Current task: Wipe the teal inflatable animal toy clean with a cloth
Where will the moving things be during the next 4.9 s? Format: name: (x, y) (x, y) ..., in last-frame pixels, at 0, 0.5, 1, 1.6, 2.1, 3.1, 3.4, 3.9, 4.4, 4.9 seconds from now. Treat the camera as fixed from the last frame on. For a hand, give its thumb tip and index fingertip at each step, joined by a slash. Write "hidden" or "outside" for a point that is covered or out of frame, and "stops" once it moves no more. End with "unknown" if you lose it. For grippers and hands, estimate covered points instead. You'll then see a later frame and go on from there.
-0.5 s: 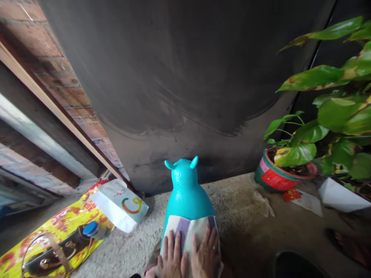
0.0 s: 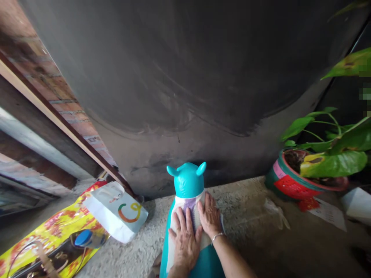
white cloth with purple stripes: (194, 222) (193, 225) (193, 227) (194, 238) (190, 228) (194, 246) (187, 232) (191, 243) (192, 249) (186, 244)

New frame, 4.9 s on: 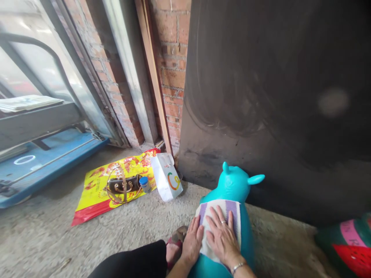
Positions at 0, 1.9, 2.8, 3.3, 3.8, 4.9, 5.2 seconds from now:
white cloth with purple stripes: (216, 228) (220, 231) (220, 255) (224, 226) (226, 222) (230, 239) (228, 236)
left hand: (201, 226)/(198, 217) (210, 227)/(206, 213) (210, 256)/(211, 235) (220, 226)/(219, 209) (223, 219)/(222, 204) (223, 232)/(222, 216) (222, 234)/(222, 217)
right hand: (209, 231)/(204, 216) (221, 237)/(219, 223) unknown

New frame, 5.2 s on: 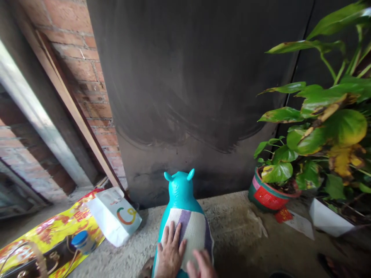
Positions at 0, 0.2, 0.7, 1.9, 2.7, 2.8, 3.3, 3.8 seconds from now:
white cloth with purple stripes: (187, 238) (186, 239) (183, 223) (182, 238) (185, 256) (184, 256) (180, 224) (182, 243)
left hand: (181, 240)/(179, 225) (181, 242)/(179, 227) (179, 225)/(176, 212) (176, 248)/(172, 233) (163, 263)/(176, 246) (156, 262)/(171, 245) (151, 216)/(160, 209) (150, 277)/(158, 265)
right hand: (189, 253)/(193, 241) (199, 234)/(203, 224) (186, 212)/(194, 202) (196, 212)/(196, 204) (203, 242)/(200, 247) (204, 239)/(201, 244) (199, 197)/(199, 203) (205, 267)/(200, 259)

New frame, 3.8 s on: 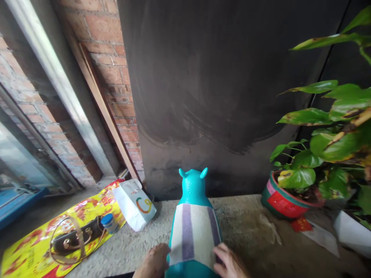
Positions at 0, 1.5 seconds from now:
left hand: (167, 259)/(173, 250) (186, 228)/(182, 217)
right hand: (216, 259)/(211, 252) (193, 245)/(191, 230)

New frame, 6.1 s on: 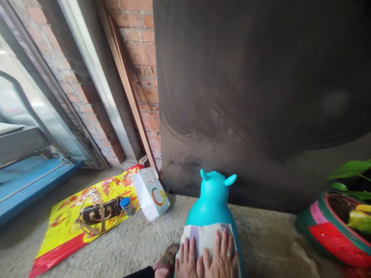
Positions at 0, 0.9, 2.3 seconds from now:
right hand: (207, 248)/(218, 232) (216, 261)/(233, 249) (218, 258)/(227, 242)

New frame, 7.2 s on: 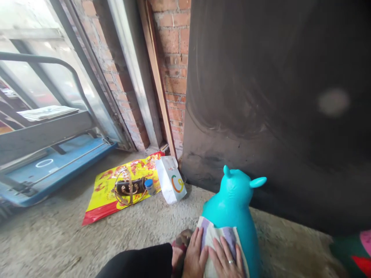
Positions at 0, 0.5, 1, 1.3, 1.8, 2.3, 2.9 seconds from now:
white cloth with purple stripes: (216, 249) (222, 230) (217, 264) (220, 238) (218, 249) (219, 244) (225, 234)
left hand: (205, 246)/(201, 231) (209, 225)/(203, 216) (204, 267)/(199, 246) (206, 235)/(201, 224) (206, 249)/(200, 232) (208, 249)/(203, 231) (215, 233)/(209, 216)
right hand: (212, 264)/(209, 248) (215, 234)/(211, 219) outside/(211, 263) (215, 250)/(211, 232) (218, 271)/(218, 244) (222, 251)/(238, 239) (228, 236)/(242, 224)

